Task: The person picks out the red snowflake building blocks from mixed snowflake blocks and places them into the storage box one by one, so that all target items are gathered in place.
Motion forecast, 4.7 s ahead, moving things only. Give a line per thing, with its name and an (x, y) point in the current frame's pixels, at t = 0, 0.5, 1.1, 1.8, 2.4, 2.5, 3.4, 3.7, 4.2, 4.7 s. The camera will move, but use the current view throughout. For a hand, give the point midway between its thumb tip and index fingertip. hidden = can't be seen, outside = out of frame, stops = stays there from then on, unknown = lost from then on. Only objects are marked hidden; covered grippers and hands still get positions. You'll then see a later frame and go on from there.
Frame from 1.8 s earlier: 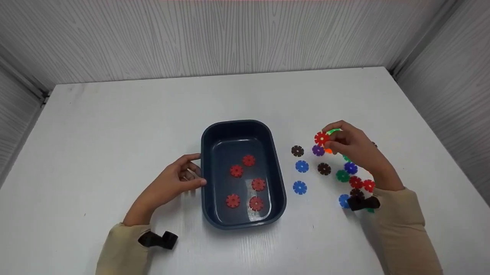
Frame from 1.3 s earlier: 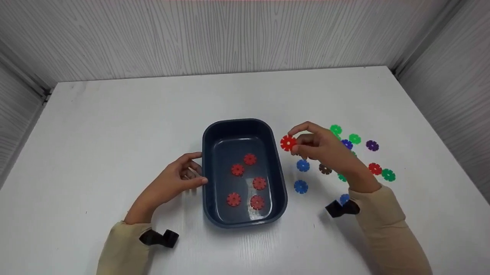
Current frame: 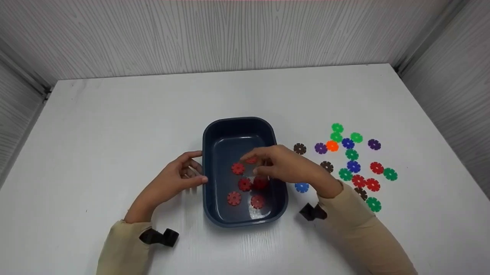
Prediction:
red snowflake block: (377, 167) (377, 167) (377, 167) (377, 167) (376, 168) (376, 167) (365, 159) (342, 154) (305, 155) (274, 159)
right hand: (245, 163) (283, 149) (350, 158) (375, 167) (375, 168) (374, 168) (363, 160) (341, 155) (303, 155) (273, 157)

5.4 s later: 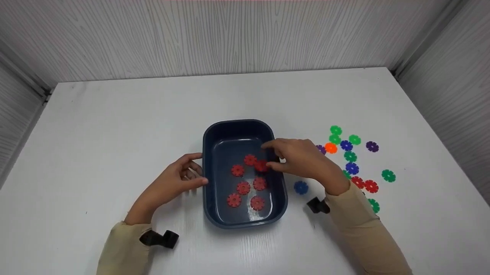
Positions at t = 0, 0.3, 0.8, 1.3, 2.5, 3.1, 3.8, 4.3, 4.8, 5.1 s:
right hand: (263, 154) (271, 152) (308, 154) (347, 162) (366, 185) (366, 187) (365, 186) stops

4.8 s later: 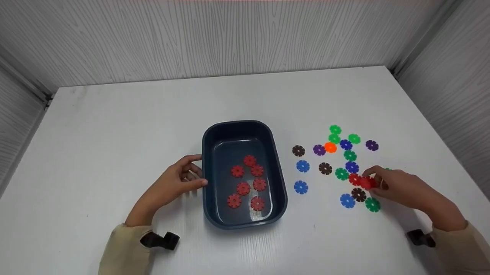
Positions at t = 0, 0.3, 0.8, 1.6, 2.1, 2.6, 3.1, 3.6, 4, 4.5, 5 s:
red snowflake block: (367, 183) (365, 183) (343, 174) (284, 165) (245, 174) (228, 179) stops
right hand: (365, 183) (363, 182) (341, 175) (282, 163) (243, 171) (224, 173) (244, 158) (291, 149) (320, 153) (347, 171) (353, 178)

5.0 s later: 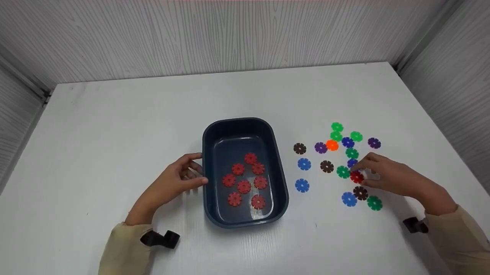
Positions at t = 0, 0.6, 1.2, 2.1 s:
red snowflake block: (357, 176) (357, 177) (354, 169) (297, 143)
right hand: (354, 176) (355, 177) (352, 171) (296, 143)

